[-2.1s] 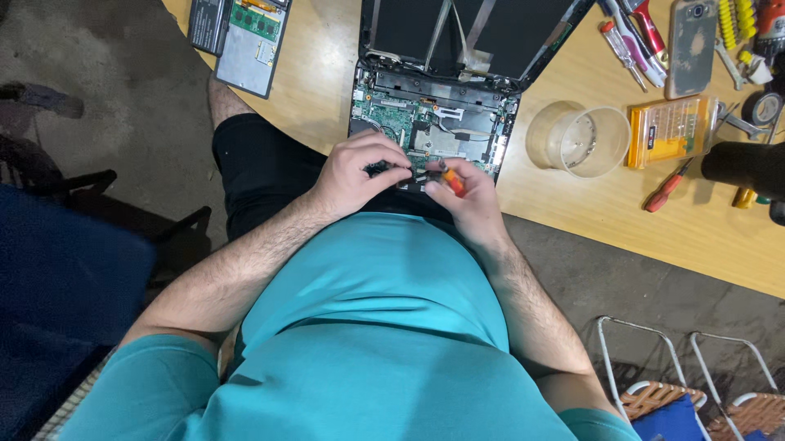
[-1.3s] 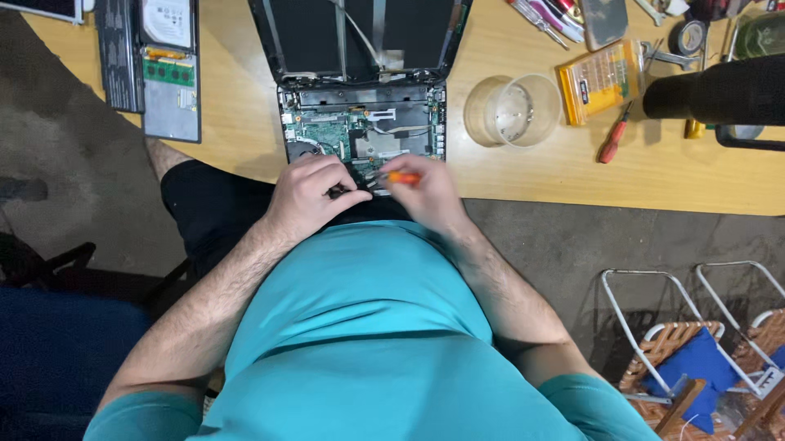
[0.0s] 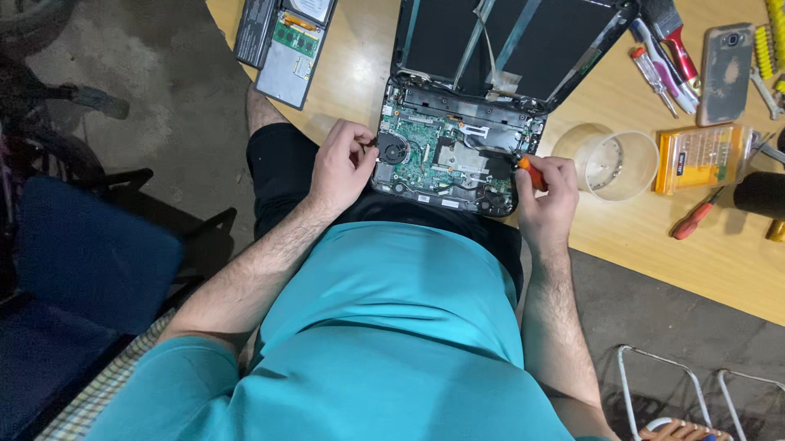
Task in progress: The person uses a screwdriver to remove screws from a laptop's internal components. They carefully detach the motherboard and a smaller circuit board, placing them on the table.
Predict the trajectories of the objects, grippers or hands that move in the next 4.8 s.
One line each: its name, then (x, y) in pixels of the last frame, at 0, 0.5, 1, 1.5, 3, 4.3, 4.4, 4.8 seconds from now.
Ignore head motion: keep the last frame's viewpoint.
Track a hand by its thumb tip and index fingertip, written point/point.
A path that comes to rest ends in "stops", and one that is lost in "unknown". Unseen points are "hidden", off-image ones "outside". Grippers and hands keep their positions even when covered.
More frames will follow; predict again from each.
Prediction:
orange and red screwdriver: (529, 170) (545, 179) (541, 176) (532, 176) stops
left hand: (373, 150)/(369, 139) (373, 153)/(375, 125) (374, 153)/(377, 123) (398, 162)/(408, 136) (371, 153)/(376, 134) (371, 149)/(371, 128) stops
right hand: (522, 168)/(526, 156) (540, 185)/(548, 176) (538, 185)/(541, 180) (458, 190)/(454, 175) (456, 191)/(457, 172) (450, 200)/(448, 161) (446, 189)/(447, 163) (447, 183)/(444, 168)

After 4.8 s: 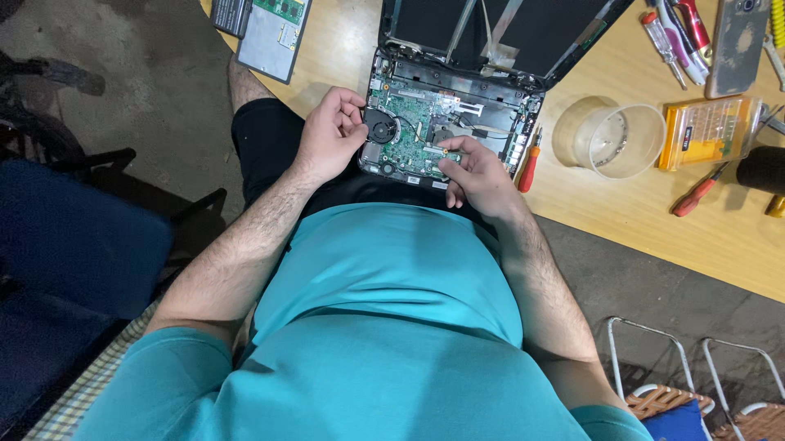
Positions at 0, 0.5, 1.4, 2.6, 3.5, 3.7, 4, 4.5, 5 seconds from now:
green laptop motherboard: (412, 127) (412, 124) (452, 134) (424, 159) (429, 141) (426, 140) stops
left hand: (361, 129)/(362, 105) (362, 129)/(361, 103) (361, 129)/(360, 103) (374, 160)/(372, 164) (380, 136)/(389, 124) (387, 139)/(389, 117) (387, 137)/(388, 114) (386, 130)/(385, 109) (399, 142)/(388, 109)
right hand: (442, 164)/(439, 148) (451, 159)/(446, 145) (511, 145)/(492, 143) (479, 168)/(495, 166) (464, 168)/(482, 148) (455, 171)/(476, 139) (469, 153)/(466, 144) (464, 159)/(464, 147) (455, 167)/(459, 146)

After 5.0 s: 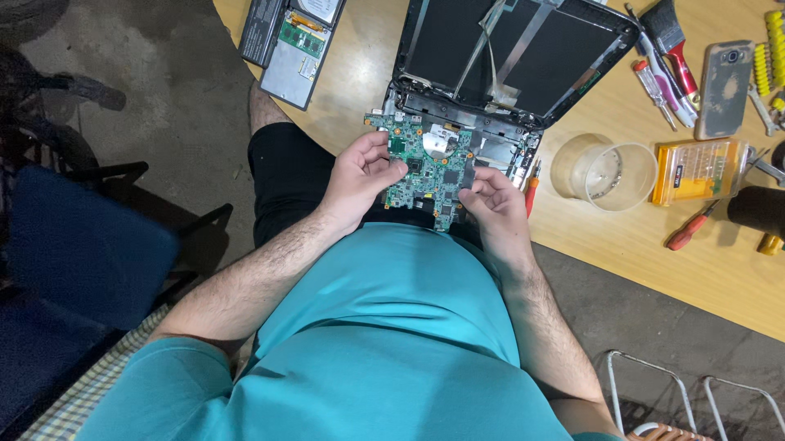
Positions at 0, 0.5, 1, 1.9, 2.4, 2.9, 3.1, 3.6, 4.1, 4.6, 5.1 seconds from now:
green laptop motherboard: (427, 167) (443, 195) (439, 187) (441, 181) (433, 190) (444, 184) (443, 184) (442, 181) (437, 176) (437, 177) (431, 168)
left hand: (407, 167)/(398, 137) (398, 221)/(418, 209) (410, 176)/(416, 188) (423, 186)/(418, 176) (375, 147)/(400, 182) (410, 198)/(415, 170) (410, 198)/(415, 174) (417, 188)/(423, 160) (406, 167)/(412, 159) (411, 181)/(419, 157) (404, 163)/(410, 142)
right hand: (459, 192)/(463, 173) (478, 189)/(476, 176) (481, 198)/(490, 186) (493, 192)/(488, 183) (471, 207)/(476, 212) (496, 184)/(495, 186) (490, 186)/(491, 187) (485, 186)/(484, 188) (482, 195)/(482, 185) (467, 199)/(480, 187) (482, 183)/(464, 168)

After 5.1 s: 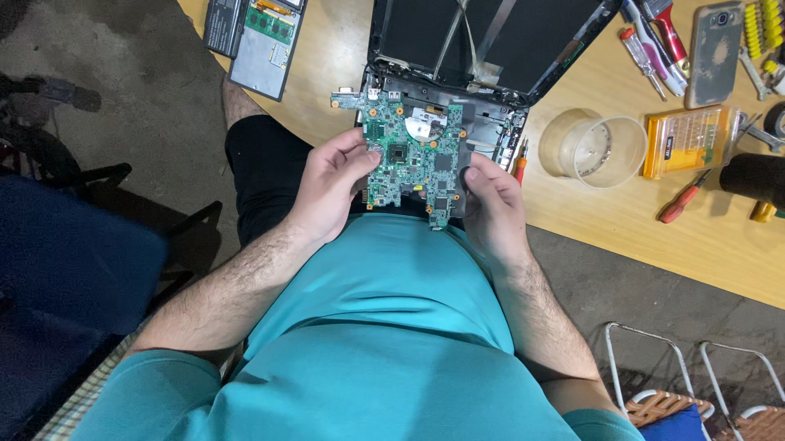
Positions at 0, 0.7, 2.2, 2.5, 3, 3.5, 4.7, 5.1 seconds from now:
green laptop motherboard: (411, 156) (412, 163) (409, 144) (373, 132) outside outside outside outside
left hand: (382, 152)/(387, 129) (393, 179)/(390, 155) (359, 179)/(370, 167) (330, 160)/(338, 154) (194, 28)/(215, 41) outside (352, 129)/(346, 119) (351, 132)/(349, 115)
right hand: (464, 169)/(445, 153) (451, 178)/(443, 140) (462, 161)/(473, 156) (438, 156)/(449, 142) (410, 160)/(409, 127) (417, 163)/(407, 143) (521, 175)/(531, 166) (515, 177)/(526, 180)

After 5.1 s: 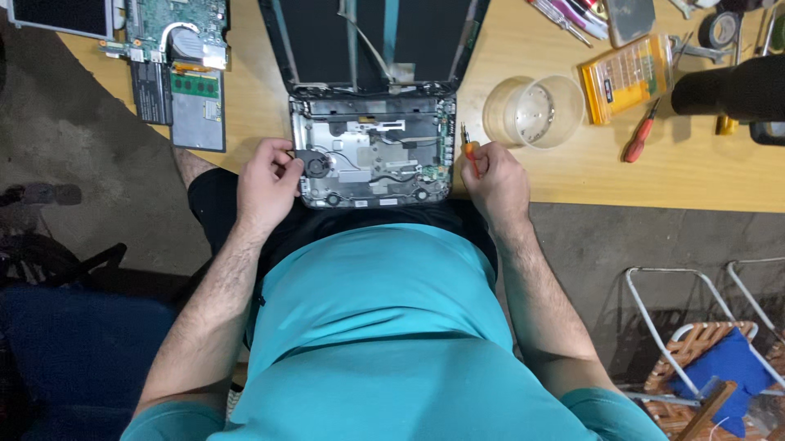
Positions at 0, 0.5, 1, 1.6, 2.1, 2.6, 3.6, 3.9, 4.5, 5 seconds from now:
orange and red screwdriver: (470, 153) (467, 157) (478, 162) (454, 174) (445, 179) stops
left hand: (297, 164)/(291, 148) (284, 153)/(278, 137) (378, 169)/(382, 165) (405, 163)/(403, 163) stops
right hand: (468, 162)/(479, 161) (468, 164)/(464, 161) (485, 154)/(474, 153) (429, 167)/(439, 165) (422, 174)/(429, 174) stops

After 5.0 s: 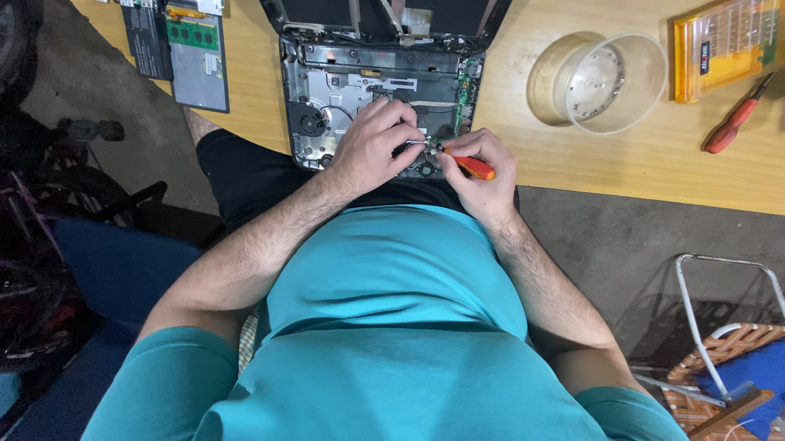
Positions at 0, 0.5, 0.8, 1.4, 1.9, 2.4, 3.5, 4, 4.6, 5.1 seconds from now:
orange and red screwdriver: (469, 164) (467, 164) (466, 165) (485, 164) (471, 176) (468, 180) (453, 199) stops
left hand: (421, 141)/(417, 139) (420, 139)/(417, 139) (421, 137)/(417, 140) (422, 137)/(419, 137) (430, 154)/(426, 145) (428, 147)/(425, 148) stops
right hand: (442, 152)/(452, 154) (439, 155)/(452, 154) (439, 153)/(451, 154) (458, 152)/(470, 153) (446, 165)/(456, 162) (447, 168)/(458, 167) (440, 176)/(450, 188) stops

